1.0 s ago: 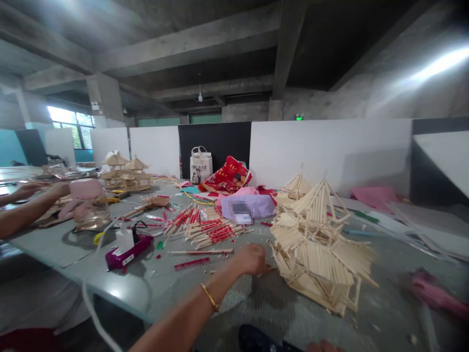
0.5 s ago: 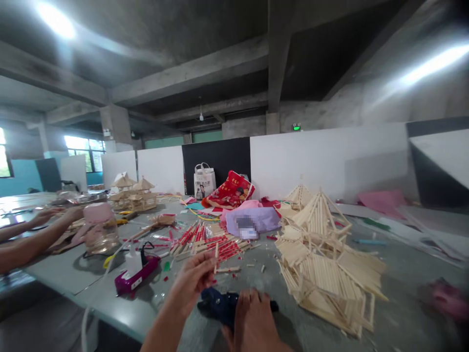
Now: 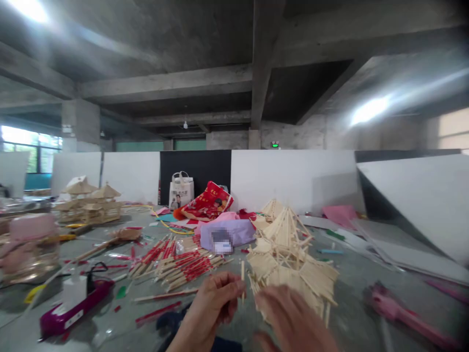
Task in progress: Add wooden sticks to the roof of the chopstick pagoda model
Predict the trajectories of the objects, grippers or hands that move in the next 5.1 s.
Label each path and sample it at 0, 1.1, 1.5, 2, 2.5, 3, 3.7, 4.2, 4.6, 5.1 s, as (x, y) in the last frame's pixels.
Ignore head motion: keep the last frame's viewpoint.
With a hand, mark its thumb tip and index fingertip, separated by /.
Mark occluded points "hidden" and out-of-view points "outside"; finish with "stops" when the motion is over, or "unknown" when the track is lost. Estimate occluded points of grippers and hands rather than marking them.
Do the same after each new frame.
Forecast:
short wooden stick: (243, 281) (290, 262) (289, 259) (285, 251) hidden hidden hidden (297, 241) (298, 247) (292, 248)
left hand: (246, 280)/(244, 293) (293, 264)/(294, 269) (287, 259)/(289, 258) (279, 255)/(284, 251) (285, 249)/(294, 242) (286, 246)/(296, 241) (285, 250)/(294, 248) (286, 248)/(294, 247) stops
right hand: (274, 325)/(261, 289) (299, 248)/(292, 221) (295, 247)/(290, 220) (293, 247)/(289, 220) (294, 247)/(291, 220) (296, 246)/(292, 222) (296, 247)/(291, 223) (308, 239)/(307, 237) (294, 246)/(292, 261) (296, 250)/(294, 260)

